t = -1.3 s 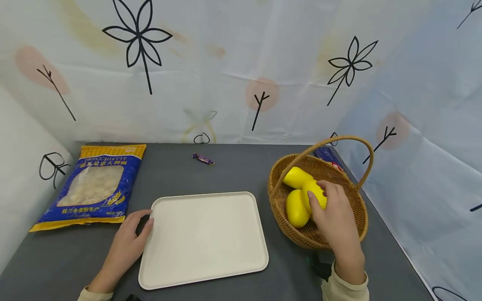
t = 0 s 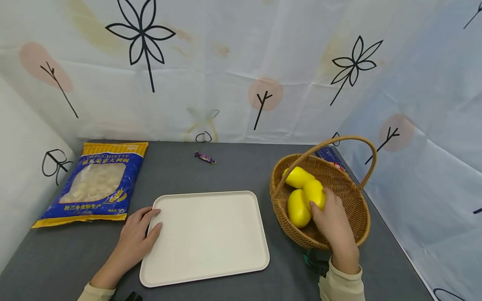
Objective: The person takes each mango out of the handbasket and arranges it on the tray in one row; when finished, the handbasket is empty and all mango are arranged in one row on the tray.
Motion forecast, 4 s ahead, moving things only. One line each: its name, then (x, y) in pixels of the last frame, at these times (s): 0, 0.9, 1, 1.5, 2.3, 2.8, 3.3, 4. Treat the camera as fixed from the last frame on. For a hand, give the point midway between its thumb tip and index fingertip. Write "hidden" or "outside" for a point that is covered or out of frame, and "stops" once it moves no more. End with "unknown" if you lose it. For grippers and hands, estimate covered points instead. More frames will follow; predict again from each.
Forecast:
yellow mango: (315, 196) (316, 196) (316, 200) (306, 215) (250, 217) (248, 215) stops
right hand: (318, 197) (320, 198) (322, 202) (313, 219) (253, 221) (249, 220) stops

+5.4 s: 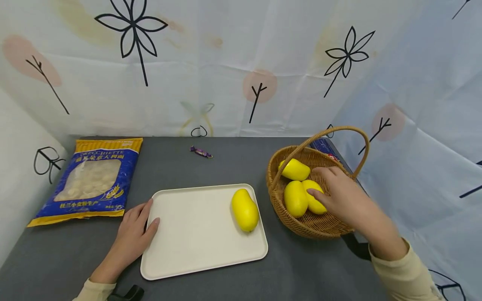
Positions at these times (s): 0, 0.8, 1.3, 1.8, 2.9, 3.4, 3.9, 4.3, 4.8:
yellow mango: (294, 170) (289, 169) (286, 169) (287, 168) (307, 167) (317, 175) (320, 178) (316, 183) (283, 191)
right hand: (309, 182) (284, 168) (281, 171) (282, 170) (303, 165) (313, 171) (317, 172) (314, 175) (283, 187)

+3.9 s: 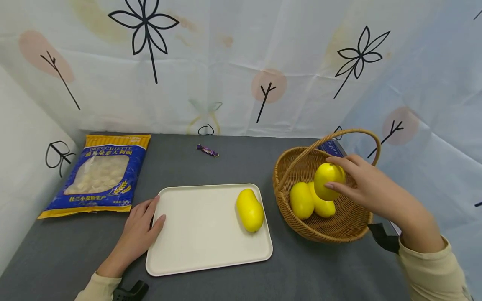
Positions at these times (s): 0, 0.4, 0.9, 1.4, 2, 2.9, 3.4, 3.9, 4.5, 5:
yellow mango: (329, 181) (325, 186) (291, 193) (253, 201) (228, 199) (222, 209) (225, 218) stops
right hand: (326, 174) (324, 178) (291, 190) (253, 197) (224, 199) (219, 220) (221, 234) stops

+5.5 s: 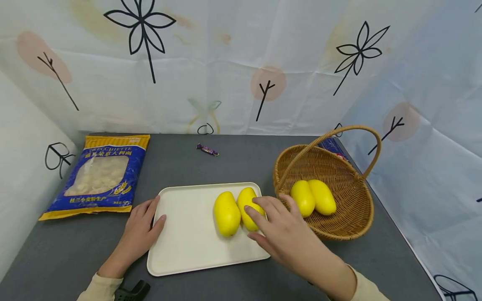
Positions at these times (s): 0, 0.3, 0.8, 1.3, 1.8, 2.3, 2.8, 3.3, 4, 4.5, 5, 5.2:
yellow mango: (322, 197) (322, 197) (322, 197) (322, 198) (322, 198) (323, 197) (325, 195) (328, 193) (328, 193) (319, 201) (283, 206) (261, 206)
right hand: (247, 226) (291, 198) (313, 178) (313, 187) (313, 192) (314, 192) (317, 190) (320, 187) (318, 190) (311, 198) (277, 204) (257, 205)

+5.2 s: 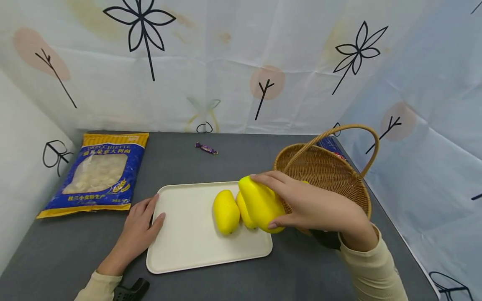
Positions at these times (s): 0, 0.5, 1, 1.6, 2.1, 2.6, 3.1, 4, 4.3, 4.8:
yellow mango: (261, 204) (214, 207) (193, 211) (193, 216) (199, 214) stops
right hand: (257, 203) (209, 204) (187, 210) (184, 215) (191, 211) (195, 207) (196, 207) (236, 196) (269, 190) (304, 188)

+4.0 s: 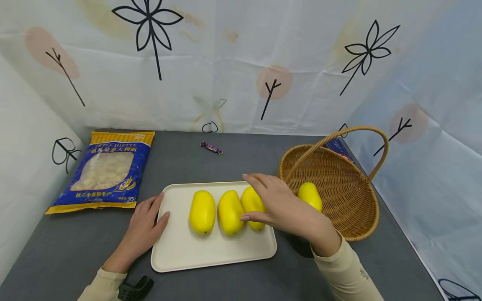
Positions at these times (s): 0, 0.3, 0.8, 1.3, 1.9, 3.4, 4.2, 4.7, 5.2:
yellow mango: (310, 197) (310, 197) (310, 197) (309, 201) (309, 199) (309, 198) (317, 195) (318, 200) (284, 206)
right hand: (241, 197) (275, 192) (310, 190) (311, 198) (311, 199) (310, 202) (318, 201) (320, 208) (286, 216)

